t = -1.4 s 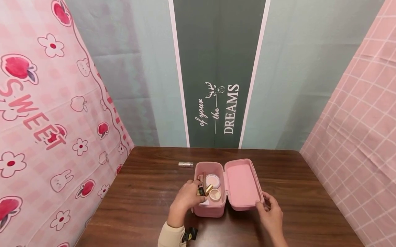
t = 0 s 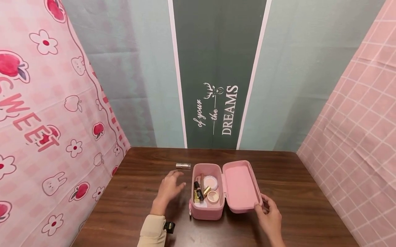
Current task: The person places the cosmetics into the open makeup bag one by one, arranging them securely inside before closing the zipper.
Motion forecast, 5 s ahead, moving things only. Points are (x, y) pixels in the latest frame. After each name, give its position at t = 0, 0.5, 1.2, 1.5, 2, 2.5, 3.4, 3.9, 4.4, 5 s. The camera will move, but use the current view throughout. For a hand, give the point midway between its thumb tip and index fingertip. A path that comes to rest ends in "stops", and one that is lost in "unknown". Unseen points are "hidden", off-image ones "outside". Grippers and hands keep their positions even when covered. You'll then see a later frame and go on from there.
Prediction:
left hand: (187, 180) (185, 179) (187, 175) (186, 174) (185, 173) (186, 171) (185, 171) (190, 171) (186, 174) (184, 173)

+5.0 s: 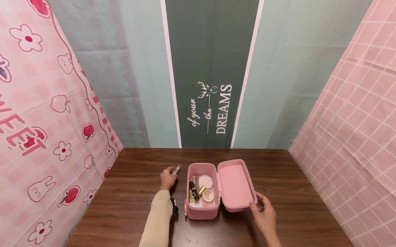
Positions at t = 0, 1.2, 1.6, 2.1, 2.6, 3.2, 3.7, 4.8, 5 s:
clear and silver lipstick tube: (176, 170) (170, 170) (167, 172) (169, 175) (179, 181) (188, 176) (192, 175) (202, 184) (202, 184)
left hand: (179, 173) (171, 172) (169, 174) (171, 178) (180, 184) (191, 179) (194, 177) (200, 185) (200, 191)

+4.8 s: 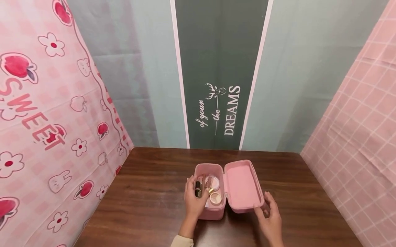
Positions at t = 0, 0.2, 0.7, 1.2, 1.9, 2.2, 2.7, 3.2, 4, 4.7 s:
pink makeup bag: (223, 190) (223, 190) (222, 191) (221, 190) (220, 190) (218, 189) (212, 187) stops
left hand: (206, 184) (206, 191) (205, 198) (204, 200) (203, 201) (204, 201) (203, 202) stops
right hand: (266, 201) (263, 203) (263, 204) (263, 200) (259, 194) (252, 189) (233, 189) (218, 191) (202, 200) (207, 202)

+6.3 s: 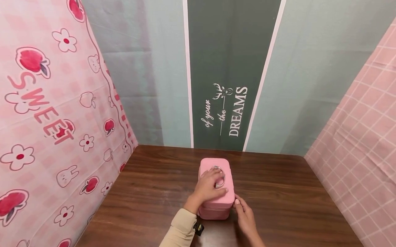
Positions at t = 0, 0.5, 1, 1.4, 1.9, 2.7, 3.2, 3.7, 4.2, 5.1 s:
right hand: (240, 200) (238, 204) (238, 207) (241, 209) (243, 210) (244, 211) (242, 215) (245, 211) (246, 211) (238, 223)

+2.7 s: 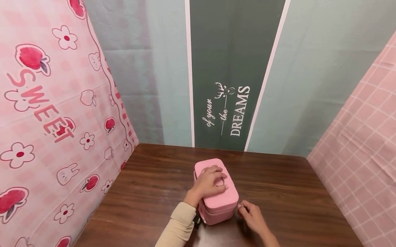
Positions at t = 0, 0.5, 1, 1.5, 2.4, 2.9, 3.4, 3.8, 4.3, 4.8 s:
pink makeup bag: (216, 191) (216, 191) (216, 192) (216, 192) (216, 191) (217, 191) (216, 192) (216, 191) (221, 196) (222, 197)
right hand: (244, 213) (243, 216) (246, 212) (247, 212) (239, 224) (242, 222) (241, 223) (244, 219) stops

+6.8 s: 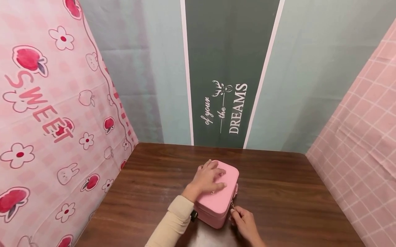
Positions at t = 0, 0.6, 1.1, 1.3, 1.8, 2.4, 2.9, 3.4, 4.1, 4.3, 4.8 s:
left hand: (230, 180) (220, 172) (220, 173) (225, 175) (239, 190) (237, 177) (236, 177) (234, 184) (234, 185) (234, 183) (233, 181)
right hand: (237, 217) (237, 213) (236, 223) (236, 223) (236, 222) (241, 217) (237, 222) (241, 219) (246, 217) stops

